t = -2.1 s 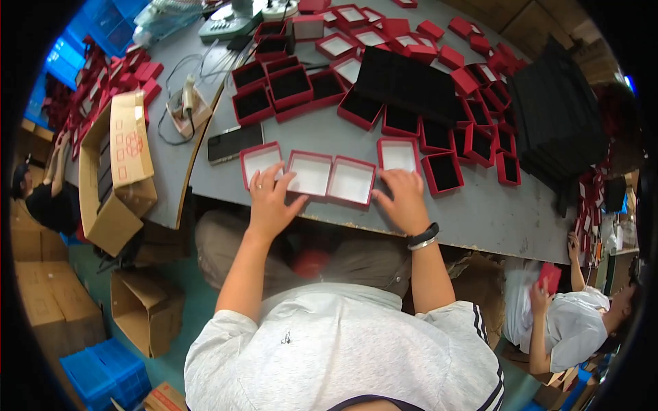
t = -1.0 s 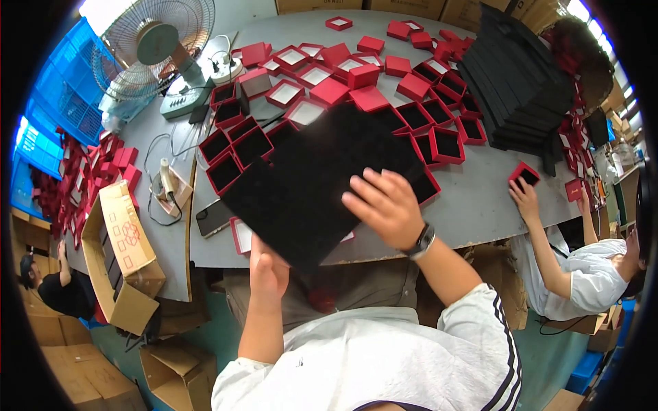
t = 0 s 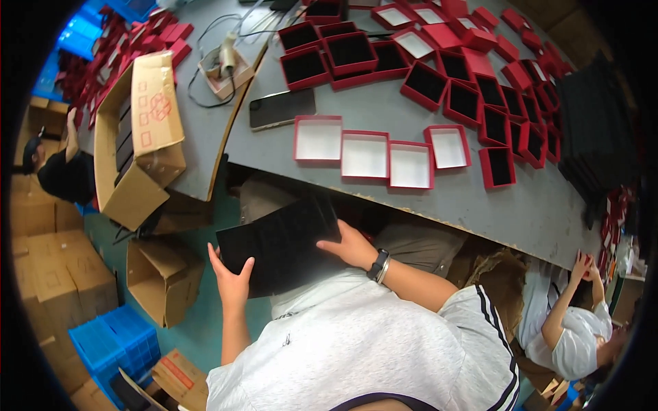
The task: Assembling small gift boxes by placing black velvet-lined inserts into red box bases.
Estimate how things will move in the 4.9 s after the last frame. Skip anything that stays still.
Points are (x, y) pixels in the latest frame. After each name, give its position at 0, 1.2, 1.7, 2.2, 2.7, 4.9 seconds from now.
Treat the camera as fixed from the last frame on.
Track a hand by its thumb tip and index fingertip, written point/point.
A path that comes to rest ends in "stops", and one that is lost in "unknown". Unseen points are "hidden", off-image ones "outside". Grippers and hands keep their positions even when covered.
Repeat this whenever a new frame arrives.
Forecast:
red box base: (410, 165) (410, 165) (410, 165) (410, 165) (407, 165) (427, 183)
black velvet insert: hidden (339, 243) (417, 161) (413, 162) (413, 158) (427, 181)
left hand: (248, 260)/(209, 244) (300, 236)/(298, 216) unknown
right hand: (320, 244)/(325, 224) (348, 248)/(359, 245) (424, 169)/(439, 143) (427, 161)/(431, 142) (408, 172)/(438, 147) (428, 214)/(427, 202)

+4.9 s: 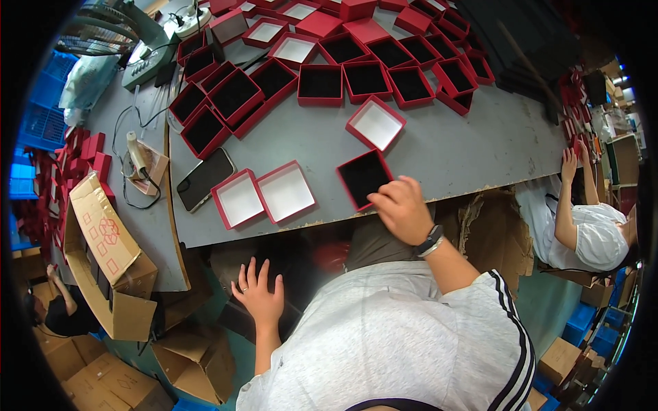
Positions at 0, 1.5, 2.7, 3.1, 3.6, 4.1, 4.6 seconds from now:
red box base: (366, 180) (505, 156) stops
red box base: (376, 123) (376, 123) (376, 123) (342, 183) (339, 185) stops
black velvet insert: (365, 179) (508, 155) stops
black velvet insert: hidden hidden (343, 175) (335, 184) (334, 185) (334, 183) (336, 176)
right hand: (385, 205)/(377, 195) (293, 287)/(283, 269) (350, 180)/(367, 142) (339, 210)/(350, 158) (344, 217)/(325, 196) (358, 209)/(347, 203) (354, 206)/(337, 200)

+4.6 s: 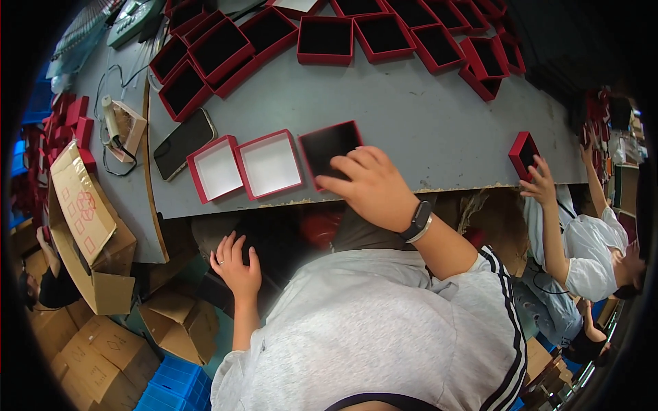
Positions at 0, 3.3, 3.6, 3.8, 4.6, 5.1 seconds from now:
red box base: (269, 164) (281, 163) (458, 105) (485, 110) stops
red box base: (331, 154) (483, 62) stops
black velvet insert: (331, 153) (484, 61) stops
black velvet insert: hidden (280, 162) (460, 103) (487, 109) stops
right hand: (350, 185)/(331, 176) (288, 196)/(266, 188) (448, 143)/(451, 121) (403, 152)/(406, 128) (281, 249)/(275, 226) (296, 229)/(303, 210)

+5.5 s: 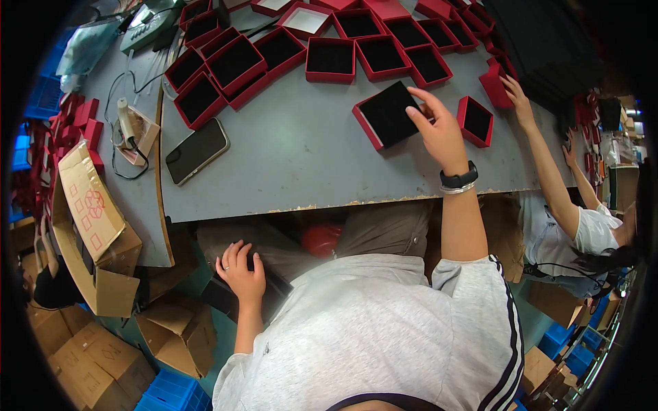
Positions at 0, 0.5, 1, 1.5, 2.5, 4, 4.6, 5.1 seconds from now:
red box base: (382, 121) (382, 121) (382, 121) (378, 121) (381, 117) (514, 133) stops
black velvet insert: (391, 113) (395, 108) (385, 118) (379, 117) (381, 116) (516, 133) stops
red box base: hidden hidden hidden (386, 6) (386, 6) (374, 14) (351, 26) (363, 150)
right hand: (406, 111)/(411, 89) (413, 102)/(413, 87) (394, 116)/(401, 92) (369, 158)/(371, 121) (388, 152)/(393, 136) (359, 17)/(380, 12) (339, 32)/(356, 19) (377, 182)/(360, 174)

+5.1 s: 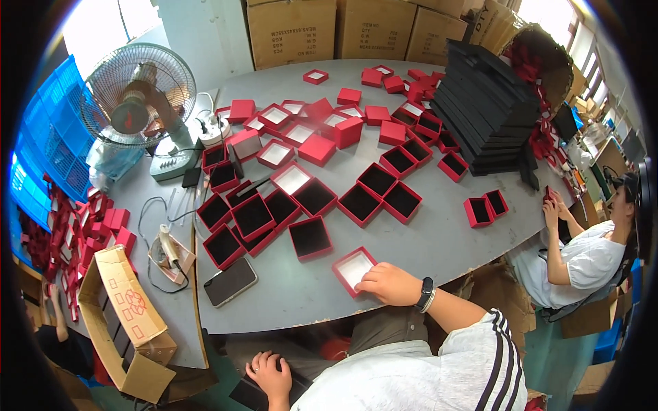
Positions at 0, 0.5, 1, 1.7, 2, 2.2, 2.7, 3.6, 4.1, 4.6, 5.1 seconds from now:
black foam insert sheet: (267, 390) (256, 389) (255, 390) (253, 392) (257, 392) (254, 390) (257, 391) (264, 392) (264, 391) hidden hidden
red box base: (349, 132) (349, 132) (345, 136) (359, 253) (414, 257) (393, 256) (387, 258) stops
red box base: (377, 115) (377, 115) (377, 115) (377, 115) (377, 115) (377, 115) (371, 119) (432, 247) (406, 250) stops
right hand: (373, 292)/(358, 289) (357, 141)/(358, 110) (349, 146)/(349, 125) (389, 267)/(379, 264) (429, 274)/(423, 269) (412, 275)/(402, 262) (360, 134)/(371, 109) (441, 242)/(439, 241) (409, 192)/(415, 179) (355, 93)/(361, 86) (406, 78)/(414, 76)

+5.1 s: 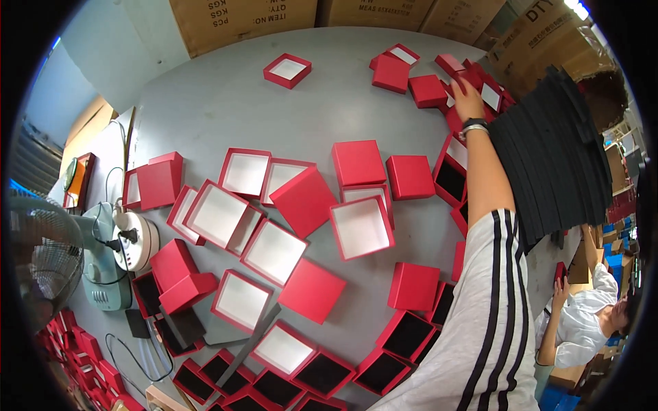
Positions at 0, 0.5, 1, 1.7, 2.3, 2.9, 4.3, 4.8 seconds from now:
red box base: (406, 399) (406, 399) (406, 399) (406, 399) outside outside outside outside
red box base: hidden (456, 135) (410, 163) (399, 206) outside outside (411, 394) (388, 401)
red box base: (458, 118) (413, 146) (361, 181) stops
red box base: hidden (432, 110) (385, 144) (323, 262) stops
right hand: (443, 84)/(452, 79) (412, 134)/(409, 125) (395, 144)/(391, 134) (401, 199)/(390, 180) outside outside (431, 386)/(434, 383) (490, 336)/(519, 299)

